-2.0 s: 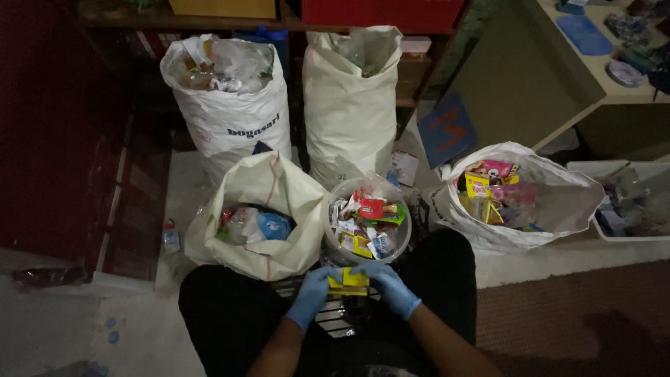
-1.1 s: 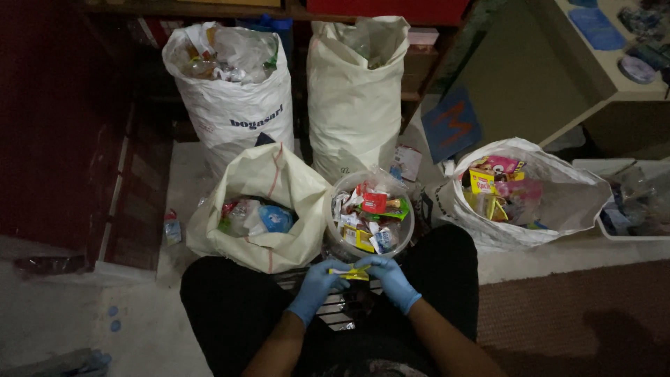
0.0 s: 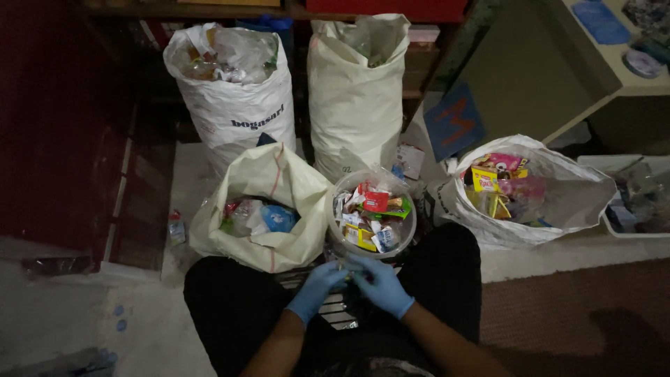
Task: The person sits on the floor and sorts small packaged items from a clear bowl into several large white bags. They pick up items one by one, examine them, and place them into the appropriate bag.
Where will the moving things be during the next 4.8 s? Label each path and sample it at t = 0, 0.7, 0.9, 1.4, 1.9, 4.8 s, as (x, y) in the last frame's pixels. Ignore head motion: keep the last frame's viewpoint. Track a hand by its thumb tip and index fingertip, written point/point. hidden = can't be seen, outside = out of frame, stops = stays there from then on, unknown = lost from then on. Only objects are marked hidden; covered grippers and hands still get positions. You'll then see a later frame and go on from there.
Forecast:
right hand: (355, 275)/(349, 254) (350, 273)/(352, 269) (350, 277)/(352, 270) (354, 271)/(358, 268) (346, 279)/(349, 276) (473, 183)/(472, 192)

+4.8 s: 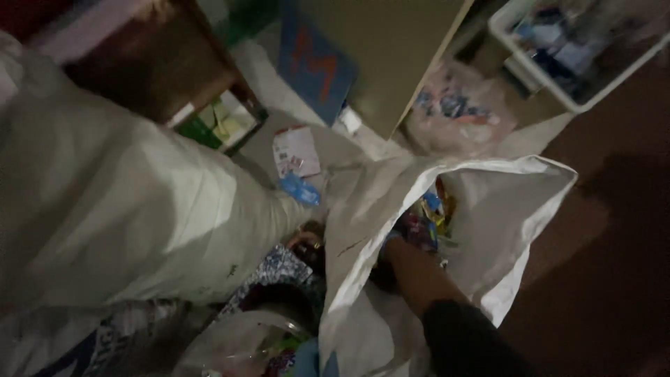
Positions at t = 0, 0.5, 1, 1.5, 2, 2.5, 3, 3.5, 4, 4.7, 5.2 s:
right hand: (375, 235)/(382, 239) (377, 242)/(383, 233) outside outside outside outside outside outside outside outside outside

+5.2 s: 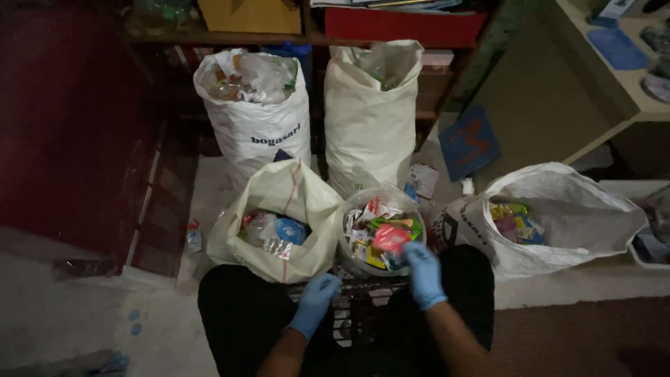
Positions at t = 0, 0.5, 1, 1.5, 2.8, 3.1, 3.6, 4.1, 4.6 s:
red sachet: (390, 239) (533, 216) (562, 224) (538, 208) hidden hidden hidden hidden hidden
yellow snack wrapper: (368, 254) (368, 254) (368, 254) (368, 254) (357, 231) (343, 269) (353, 287) stops
left hand: (337, 281)/(339, 285) (336, 288)/(338, 288) (337, 285)/(342, 287) (340, 284)/(343, 285) (346, 285)/(351, 281) (342, 279)/(341, 268) (349, 293)/(351, 274) (332, 289)/(346, 285) (347, 285)/(346, 270)
right hand: (406, 251)/(402, 246) (548, 232)/(545, 231) (570, 240)/(566, 243) (555, 233)/(554, 226) (381, 240)/(378, 234) (360, 272)/(354, 266) (362, 280)/(356, 268) (367, 268)/(361, 276) (358, 288)/(354, 277)

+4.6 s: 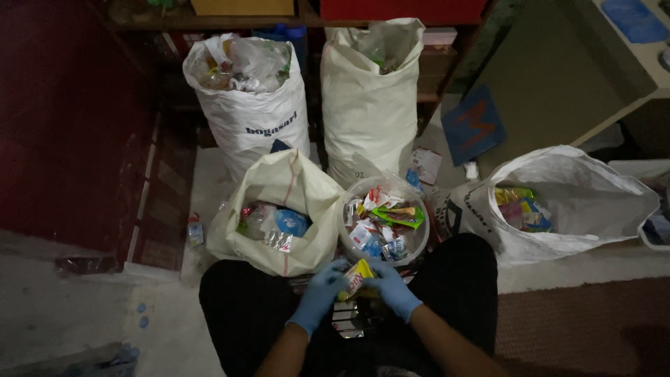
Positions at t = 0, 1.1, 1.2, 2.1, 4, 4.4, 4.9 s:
left hand: (348, 279)/(347, 264) (350, 289)/(353, 274) (355, 291)/(355, 269) (352, 287)/(354, 271) (348, 284)/(353, 275) stops
right hand: (360, 281)/(356, 270) (354, 284)/(358, 282) (354, 282)/(360, 282) (356, 280)/(360, 280) (564, 228)/(553, 225) (425, 235)/(425, 226) (397, 249)/(390, 250)

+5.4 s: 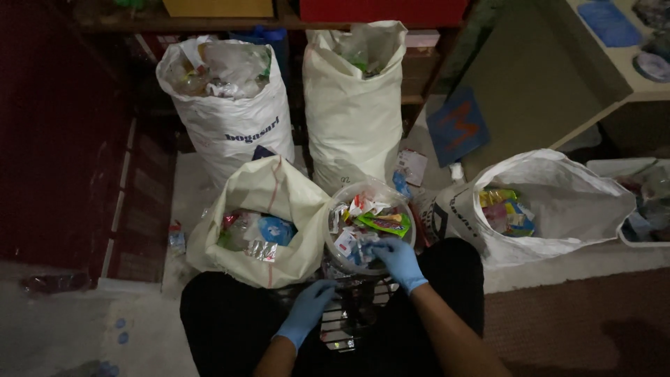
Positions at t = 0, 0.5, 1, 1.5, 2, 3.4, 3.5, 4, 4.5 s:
blue and white sachet: (368, 249) (346, 288) (346, 283) (359, 262) (452, 221) hidden hidden hidden hidden
silver and white foil sachet: (363, 252) (337, 278) (337, 279) (338, 281) (334, 280) (336, 281) (337, 280) (337, 282) (367, 251)
right hand: (373, 251)/(373, 245) (346, 284)/(342, 268) (350, 280)/(345, 279) (359, 270)/(356, 268) (463, 220)/(456, 228) (428, 226)/(425, 217) (386, 251)/(380, 240) (322, 277)/(327, 276) (364, 250)/(361, 243)

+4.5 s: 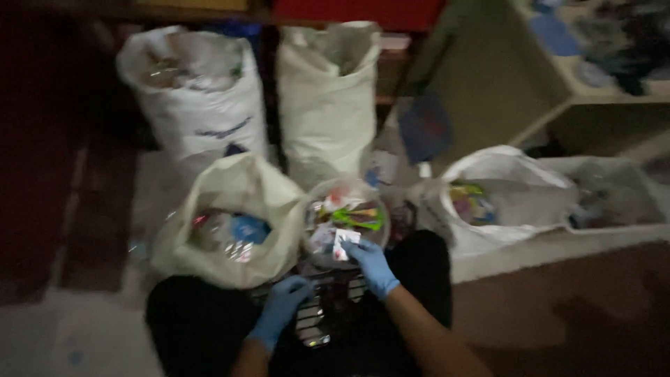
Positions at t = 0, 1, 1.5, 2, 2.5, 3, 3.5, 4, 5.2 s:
green snack wrapper: (358, 218) (358, 218) (358, 218) (358, 218) (358, 217) (320, 253) (317, 287) (326, 269) (321, 279)
left hand: (311, 287)/(311, 293) (314, 289)/(313, 290) (314, 286)/(315, 289) (314, 284)/(314, 290) (314, 287)/(314, 292) (316, 284)/(319, 267) (319, 294)/(319, 287) (317, 290)/(318, 281) (298, 289)/(303, 283)
right hand: (342, 244)/(339, 237) (498, 200)/(485, 199) (486, 197)/(478, 200) (369, 228)/(375, 215) (373, 234)/(377, 224) (340, 276)/(338, 277) (321, 287)/(339, 243) (342, 267)/(342, 258) (345, 273)/(339, 272)

